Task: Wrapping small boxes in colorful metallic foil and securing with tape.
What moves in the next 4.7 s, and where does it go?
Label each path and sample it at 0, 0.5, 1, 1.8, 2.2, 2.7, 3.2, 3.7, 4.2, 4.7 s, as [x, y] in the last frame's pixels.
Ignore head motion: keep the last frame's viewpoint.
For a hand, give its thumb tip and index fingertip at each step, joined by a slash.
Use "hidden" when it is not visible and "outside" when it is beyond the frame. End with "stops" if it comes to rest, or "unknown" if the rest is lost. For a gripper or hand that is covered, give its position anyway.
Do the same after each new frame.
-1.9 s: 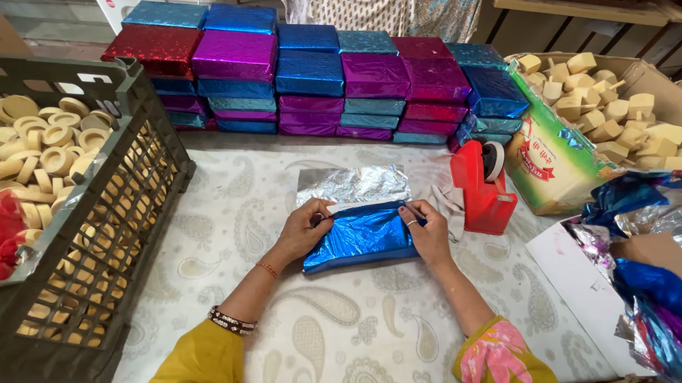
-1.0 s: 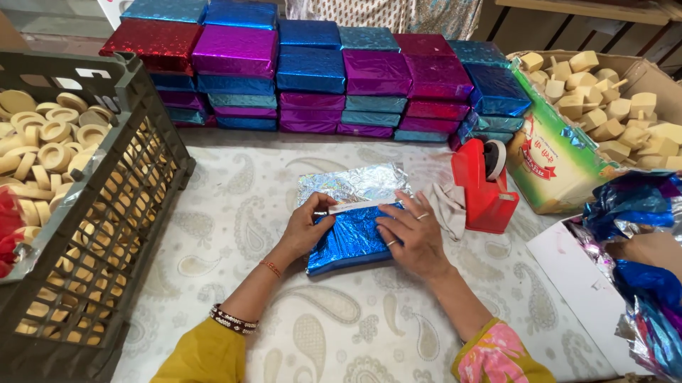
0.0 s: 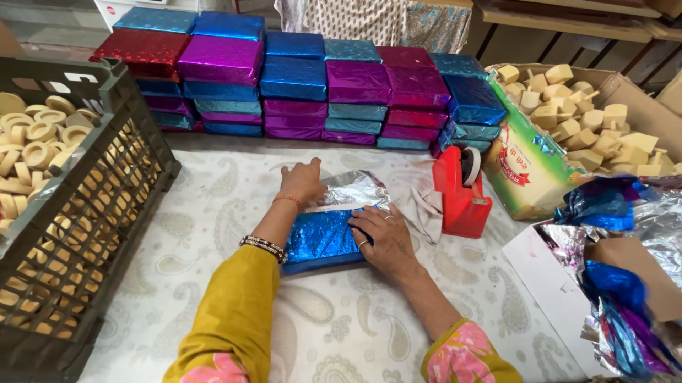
left hand: [325, 190]/[318, 165] [334, 188]/[334, 185] [334, 209]/[334, 206] [328, 220]/[333, 199] [326, 214]/[327, 213] [318, 222]/[328, 217] [319, 223]/[328, 220] [316, 225]/[320, 201] [277, 211]/[283, 210] [355, 260]/[340, 221]
right hand: [354, 233]/[352, 222] [353, 234]/[352, 221] [352, 235]/[353, 226] [352, 233]/[352, 224] [352, 234]/[352, 223] [354, 229]/[362, 197] [356, 231]/[353, 221] stops

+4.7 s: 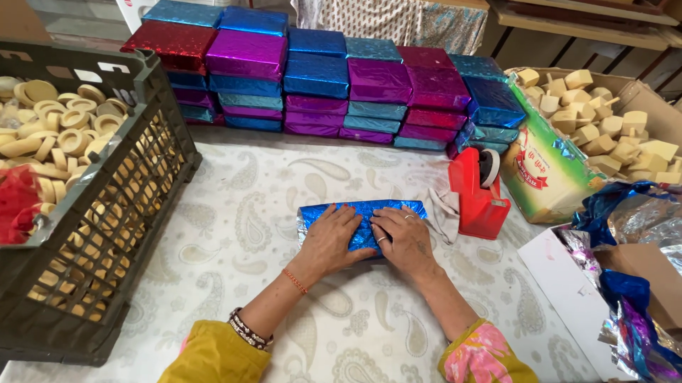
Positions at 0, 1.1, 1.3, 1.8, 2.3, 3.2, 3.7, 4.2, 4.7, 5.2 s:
right hand: [375, 228]/[372, 220] [372, 235]/[376, 220] [382, 228]/[385, 230] [388, 225]/[386, 206] [385, 225]/[383, 224] [374, 232]/[377, 220] [430, 200]/[429, 199] [517, 182]/[522, 180] [494, 192]/[493, 198] [503, 190]/[501, 187]

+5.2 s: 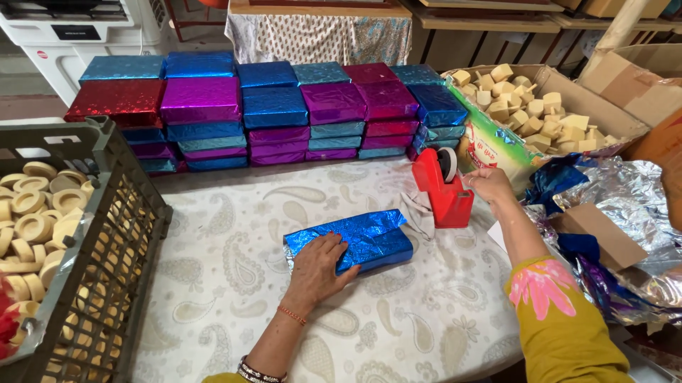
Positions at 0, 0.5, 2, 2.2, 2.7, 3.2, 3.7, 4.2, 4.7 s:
right hand: [466, 181]/[464, 179] [467, 192]/[472, 183] [473, 191]/[466, 204] [469, 199]/[466, 205] [466, 200]/[463, 208] [462, 200]/[458, 204] [372, 226]/[377, 232] [371, 233]/[385, 238] [375, 237]/[397, 241]

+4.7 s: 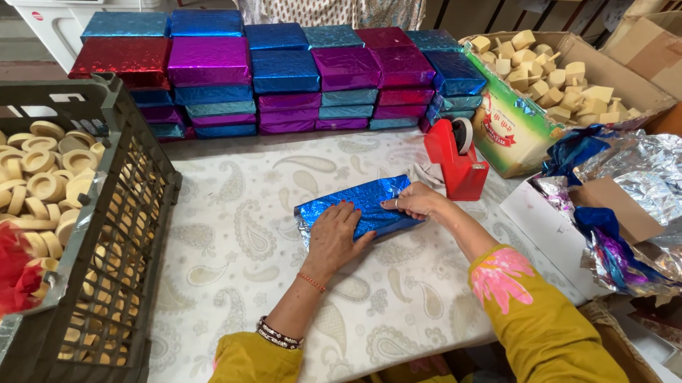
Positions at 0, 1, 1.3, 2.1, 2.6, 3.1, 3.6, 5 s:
left hand: [372, 234]/[358, 211] [374, 234]/[355, 194] [367, 236]/[362, 191] [354, 237]/[341, 209] [351, 238]/[340, 216] stops
right hand: [383, 206]/[405, 211] [371, 214]/[367, 200] [367, 247]/[363, 206] [375, 235]/[364, 208] [372, 228]/[372, 202] [489, 155]/[492, 153] [474, 157]/[476, 159] [482, 171]/[487, 165]

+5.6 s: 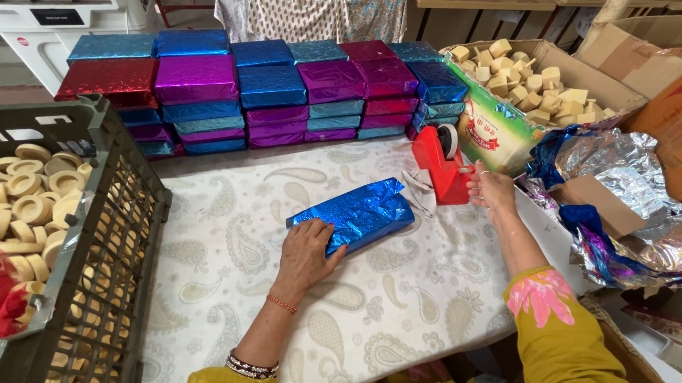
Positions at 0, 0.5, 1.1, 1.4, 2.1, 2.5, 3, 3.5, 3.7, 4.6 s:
left hand: [344, 247]/[332, 228] [343, 247]/[332, 227] [343, 248]/[333, 228] [342, 248]/[333, 227] [342, 251]/[331, 232] [342, 250]/[333, 230] [342, 248]/[331, 230] [353, 248]/[335, 201] [351, 250]/[326, 197] [352, 249]/[329, 203]
right hand: [477, 163]/[471, 179] [467, 179]/[464, 182] [473, 189]/[470, 191] [392, 200]/[389, 201] [338, 223]/[349, 228] [340, 227]/[357, 232] [376, 217]/[394, 223] [418, 190]/[416, 201] [419, 190]/[417, 194] [417, 187]/[419, 186]

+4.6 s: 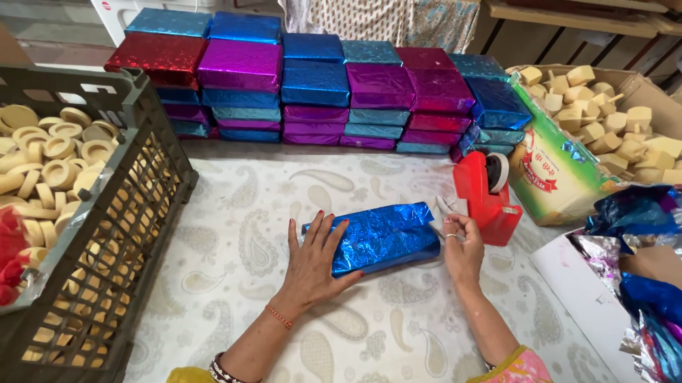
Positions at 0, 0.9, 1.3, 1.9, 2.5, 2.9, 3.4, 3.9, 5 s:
small box in blue foil: [377, 237] [380, 238] [377, 242] [377, 249] [380, 252] [377, 244] [398, 263] [383, 269] [381, 265]
left hand: [361, 276]/[345, 221] [352, 258]/[329, 216] [340, 239]/[331, 216] [340, 240]/[341, 236] [358, 259]/[349, 235] [359, 263]/[337, 220] [346, 271]/[341, 225] [350, 280]/[355, 228] [370, 280]/[364, 250]
right hand: [447, 220]/[450, 219] [448, 219]/[453, 215] [419, 240]/[421, 241] [425, 228]/[423, 250] [400, 252]/[401, 237] [398, 255]/[404, 227] [399, 266]/[417, 231] [388, 276]/[405, 236] [383, 276]/[393, 254]

